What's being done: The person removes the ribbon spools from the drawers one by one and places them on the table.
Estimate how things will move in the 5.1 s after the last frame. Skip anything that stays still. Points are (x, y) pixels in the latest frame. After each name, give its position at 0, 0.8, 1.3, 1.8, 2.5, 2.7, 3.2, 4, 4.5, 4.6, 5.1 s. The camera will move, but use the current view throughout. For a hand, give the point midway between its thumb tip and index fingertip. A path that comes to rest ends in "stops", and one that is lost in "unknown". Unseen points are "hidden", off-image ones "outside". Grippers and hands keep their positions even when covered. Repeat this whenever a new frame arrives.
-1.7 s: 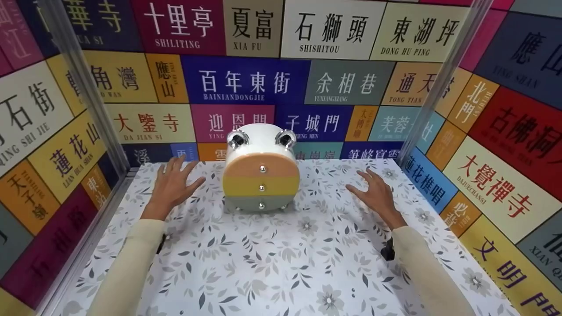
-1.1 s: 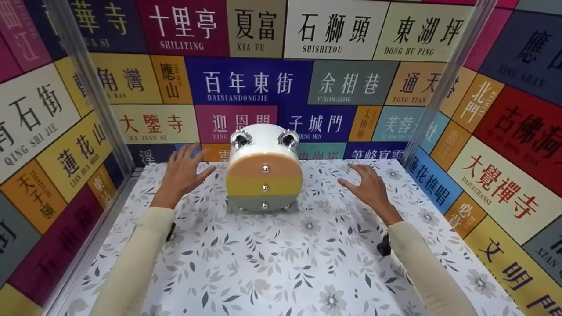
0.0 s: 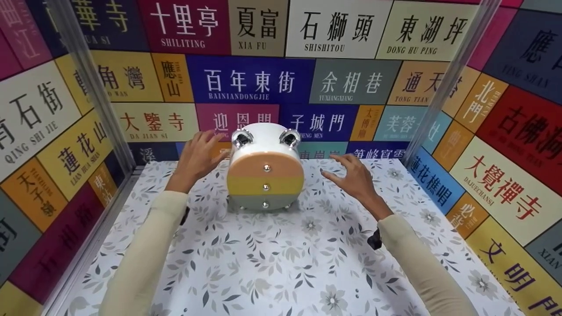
left hand: (232, 140) (240, 135) stops
right hand: (331, 161) (306, 160) (288, 164) (276, 169) (273, 165) (273, 165) (270, 164) (271, 170) (272, 175) (272, 176) (272, 181)

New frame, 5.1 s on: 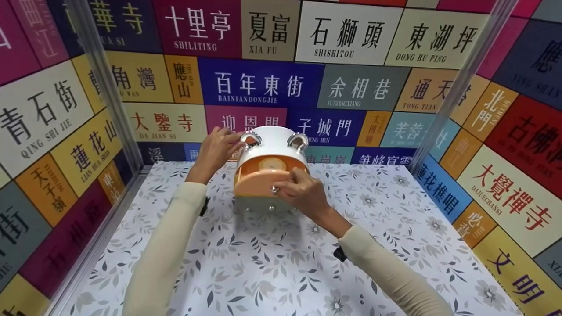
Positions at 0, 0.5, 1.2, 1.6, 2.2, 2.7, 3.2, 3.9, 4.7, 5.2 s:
right hand: (279, 183) (279, 189) (281, 194) (282, 197) (281, 197) (290, 175) (290, 167) (281, 169) (277, 171) (279, 173)

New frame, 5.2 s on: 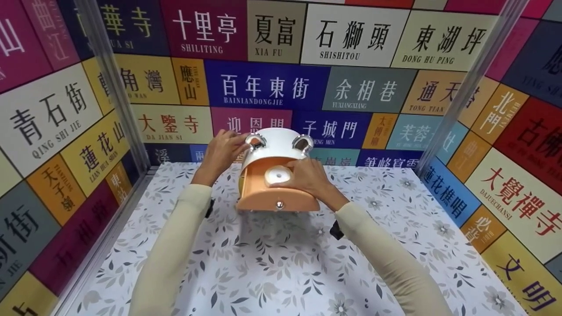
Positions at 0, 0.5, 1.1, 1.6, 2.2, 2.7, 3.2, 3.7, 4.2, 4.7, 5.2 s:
cream ribbon spool: (278, 176) (280, 176) (281, 173) (285, 169) (314, 160) (346, 167) (366, 182) (366, 196) (369, 203) (364, 205) (365, 205)
right hand: (283, 175) (285, 174) (286, 170) (289, 167) (319, 157) (350, 163) (371, 179) (371, 192) (373, 198) (370, 200) (369, 198)

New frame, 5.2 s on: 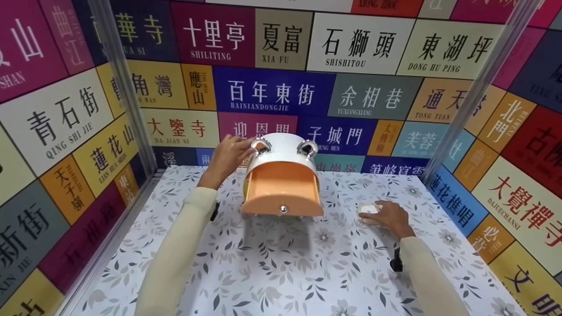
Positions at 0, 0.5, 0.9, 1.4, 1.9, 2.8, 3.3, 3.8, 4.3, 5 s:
right hand: (374, 205) (366, 191) (350, 179) (337, 173) (331, 172) (312, 179) (304, 186) (293, 201) (289, 207) (289, 200)

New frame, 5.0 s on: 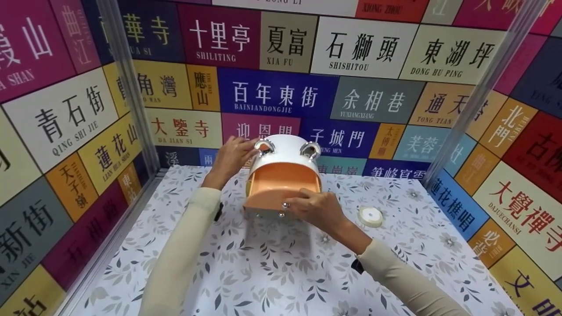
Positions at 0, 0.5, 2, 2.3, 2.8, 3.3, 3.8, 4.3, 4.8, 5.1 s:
orange drawer with silver knob: (284, 190) (284, 185) (282, 177) stops
right hand: (292, 200) (292, 189) (291, 176) (291, 179) (290, 188) (290, 193) (288, 194) (290, 195) (289, 203) (289, 209)

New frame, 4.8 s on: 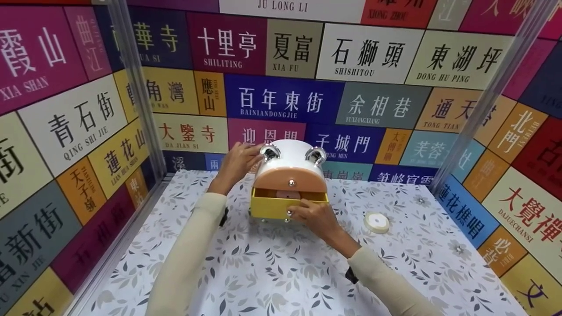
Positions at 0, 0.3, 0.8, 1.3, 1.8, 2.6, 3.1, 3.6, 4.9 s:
yellow drawer with silver knob: (288, 205) (289, 208) (289, 212) stops
white ribbon spool: (288, 195) (288, 195) (288, 195) (288, 195) (288, 195) (288, 195) (288, 195) (288, 195) (289, 210)
right hand: (295, 208) (295, 214) (295, 221) (296, 225) (296, 228) (295, 225) (299, 205) (301, 194) (296, 211)

